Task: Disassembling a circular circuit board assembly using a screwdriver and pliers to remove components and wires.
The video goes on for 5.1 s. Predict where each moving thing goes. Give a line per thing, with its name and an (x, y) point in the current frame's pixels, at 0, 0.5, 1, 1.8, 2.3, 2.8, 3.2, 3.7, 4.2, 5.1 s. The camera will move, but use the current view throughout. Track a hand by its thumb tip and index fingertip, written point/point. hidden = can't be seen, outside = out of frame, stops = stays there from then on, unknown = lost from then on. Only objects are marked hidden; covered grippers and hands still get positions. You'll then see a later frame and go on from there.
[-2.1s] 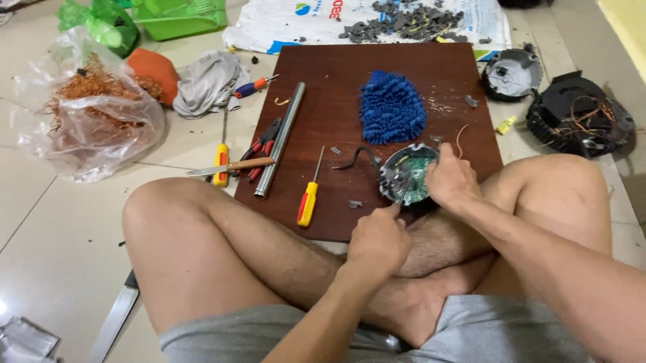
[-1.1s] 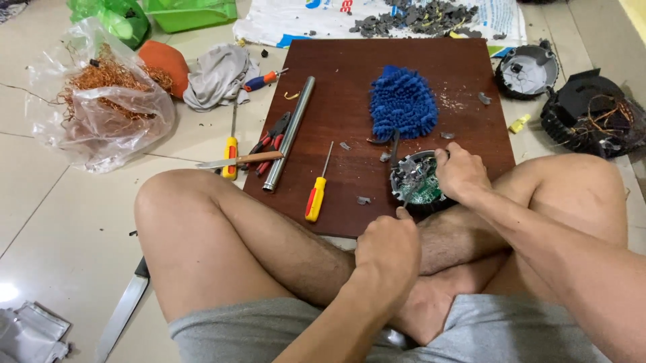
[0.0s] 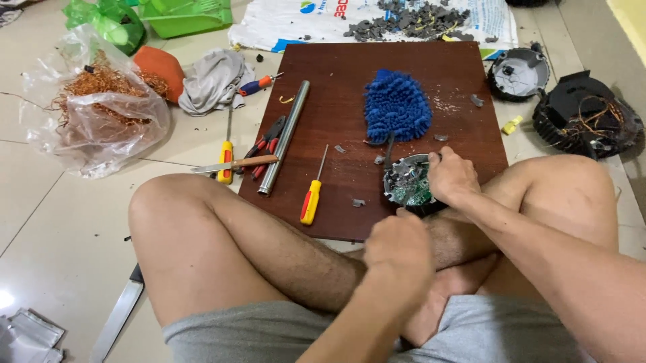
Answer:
round black housing with green circuit board: (414, 184) (415, 182) (416, 180) (403, 183) (421, 156) (412, 145) (426, 151) (416, 166) (413, 169) (419, 171)
dark blue-handled screwdriver: (403, 207) (408, 207) (403, 221) (373, 210) (369, 194) (362, 197) (368, 200) (394, 205) stops
left hand: (406, 233)/(396, 220) (420, 237)/(423, 223) (405, 207)/(411, 213) (363, 225)/(373, 213) (365, 212)/(366, 199) (361, 208)/(359, 198) (364, 221)/(365, 199) (384, 225)/(390, 213) (387, 231)/(389, 214) (381, 236)/(391, 218)
right hand: (433, 154)/(439, 159) (436, 155)/(441, 159) (435, 156)/(440, 161) (404, 154)/(409, 147) (439, 153)/(454, 141) (437, 166)/(430, 137) (435, 139)/(455, 132) (430, 161)/(430, 141) (432, 161)/(433, 142) (443, 159)/(443, 143)

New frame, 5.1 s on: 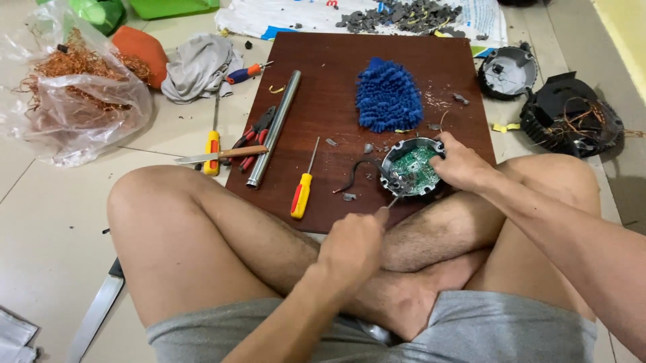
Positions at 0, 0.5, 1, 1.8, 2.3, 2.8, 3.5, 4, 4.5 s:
round black housing with green circuit board: (412, 168) (408, 166) (425, 156) (422, 153) (422, 150) (419, 152) (422, 158) (413, 165) (413, 162)
dark blue-handled screwdriver: (389, 206) (399, 192) (347, 164) (372, 118) stops
red and black pliers: (254, 137) (254, 137) (254, 137) (270, 111) (261, 124) (358, 132) (399, 176) (386, 180) (398, 183)
small wooden-handled knife: (221, 155) (221, 155) (221, 155) (221, 125) (250, 131) stops
left hand: (375, 233)/(384, 215) (389, 215)/(389, 201) (328, 190)/(317, 186) (274, 135)/(253, 150) (259, 153)/(244, 143) (335, 160)/(327, 149) (380, 195)/(372, 190) (364, 193)/(358, 183) (383, 189)/(377, 201)
right hand: (437, 157)/(436, 142) (432, 157)/(434, 142) (440, 131)/(469, 137) (445, 120)/(457, 140) (444, 116)/(460, 135) (444, 118)/(454, 136) (437, 133)/(441, 134) (439, 147)/(427, 143) (438, 147)/(432, 141)

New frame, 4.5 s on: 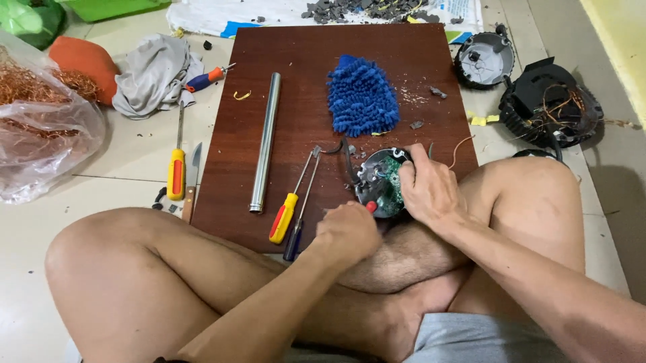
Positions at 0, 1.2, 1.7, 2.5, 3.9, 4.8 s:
round black housing with green circuit board: (385, 182) (385, 168) (388, 171) (388, 171) (399, 184) (391, 188)
dark blue-handled screwdriver: (302, 212) (302, 212) (302, 212) (302, 212) (308, 242) (347, 322)
red and black pliers: (369, 207) (349, 219) (315, 204) (300, 205) (266, 198) (266, 198)
small yellow and red screwdriver: (290, 202) (290, 202) (290, 202) (290, 202) (278, 208) (267, 226)
left hand: (356, 209)/(352, 219) (354, 231)/(357, 232) (331, 212)/(331, 216) (309, 211)/(315, 221) (293, 212)/(292, 226) (355, 278)/(362, 235)
right hand: (409, 167)/(404, 158) (385, 178)/(387, 170) (508, 111)/(490, 121) (590, 102)/(574, 98) (418, 166)/(417, 153) (412, 176)/(409, 157)

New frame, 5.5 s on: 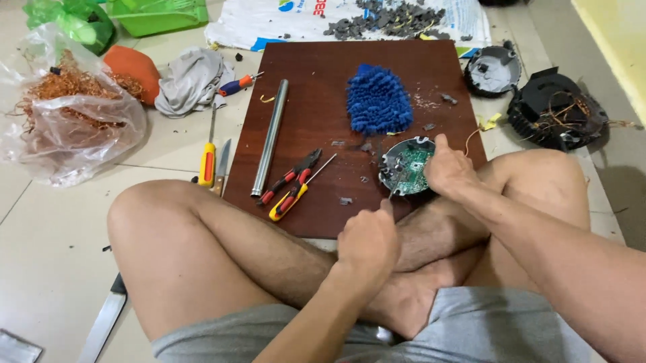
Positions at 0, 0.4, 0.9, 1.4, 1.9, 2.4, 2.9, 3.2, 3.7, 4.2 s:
round black housing with green circuit board: (408, 166) (407, 169) (403, 173) (400, 175) (402, 171) (418, 153) (406, 152) (418, 147) (414, 146) (402, 158)
dark blue-handled screwdriver: (389, 200) (372, 190) (374, 199) (361, 188) (348, 177) (342, 157) (347, 151) (350, 149) (352, 156) (346, 169)
left hand: (383, 226)/(383, 207) (365, 200)/(371, 198) (363, 204)/(366, 206) (351, 196)/(352, 199) (338, 181)/(345, 184) (342, 167)/(345, 173) (376, 164)/(377, 172) (348, 161)/(355, 165) (347, 169)/(354, 167) (341, 195)/(346, 187)
right hand: (435, 162)/(438, 147) (430, 160)/(433, 149) (430, 167)/(422, 146) (430, 165)/(415, 143) (422, 155)/(414, 140) (432, 137)/(426, 128) (421, 140)/(416, 130) (429, 134)/(428, 129) (427, 133)/(418, 123) (390, 156)/(390, 148)

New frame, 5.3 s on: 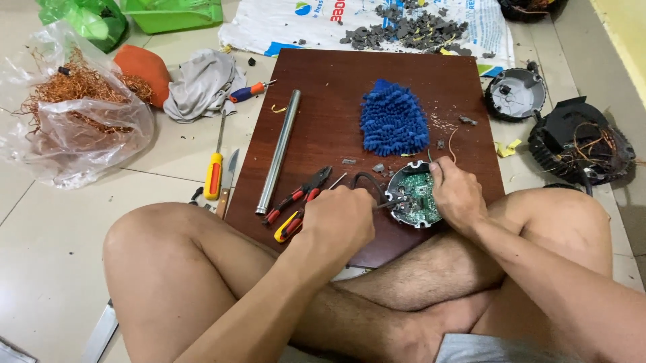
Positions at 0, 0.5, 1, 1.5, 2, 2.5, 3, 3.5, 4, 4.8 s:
round black housing with green circuit board: (417, 195) (416, 195) (415, 196) (416, 193) (415, 193) (415, 196) (413, 195) (428, 196) (424, 195) (425, 207)
dark blue-handled screwdriver: (378, 207) (372, 208) (383, 211) (389, 212) (348, 224) (344, 228) (332, 243) (310, 253) (368, 256) (368, 256)
red and black pliers: (301, 196) (301, 196) (301, 196) (301, 196) (301, 196) (301, 196) (301, 196) (301, 196) (308, 204) (388, 264)
left hand: (359, 211)/(361, 216) (357, 220)/(364, 225) (362, 218)/(367, 226) (364, 237)/(372, 236) (350, 221)/(363, 219) (353, 227)/(359, 217) (347, 224)/(354, 214) (324, 223)/(325, 222) (300, 204)/(288, 197) (392, 254)/(381, 258)
right hand: (433, 167)/(428, 170) (432, 167)/(429, 172) (432, 167)/(428, 173) (432, 167)/(429, 172) (434, 166)/(430, 168) (432, 167)/(437, 167) (408, 204)/(414, 194) (433, 186)/(440, 166) (449, 177)/(464, 174) (423, 206)/(457, 199)

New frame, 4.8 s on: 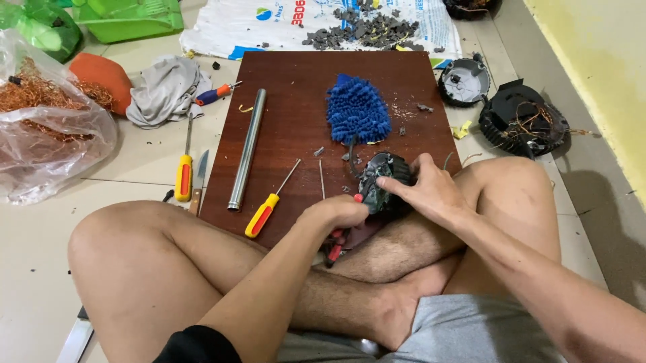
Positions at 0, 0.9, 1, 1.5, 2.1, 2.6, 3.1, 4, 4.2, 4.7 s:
round black housing with green circuit board: (386, 184) (380, 181) (379, 181) (376, 177) (376, 190) (373, 200) (372, 202) (372, 200) (371, 194) (373, 191)
red and black pliers: (348, 220) (359, 217) (357, 213) (344, 210) (324, 211) (315, 198) (318, 198) (334, 224) (340, 205) (334, 212)
left hand: (360, 229)/(351, 235) (364, 206)/(373, 209) (363, 206)/(372, 205) (351, 202)/(364, 197) (333, 224)/(329, 223) (306, 212)/(318, 184) (316, 211)/(326, 181) (340, 224)/(339, 233) (330, 222)/(327, 219) (316, 227)/(327, 206)
right hand: (383, 181)/(413, 174) (398, 172)/(411, 167) (399, 165)/(405, 168) (393, 158)/(406, 156) (393, 161)/(399, 167) (380, 171)/(394, 185) (376, 172)/(391, 189) (386, 172)/(391, 186) (389, 169)/(392, 176) (375, 194)/(375, 180)

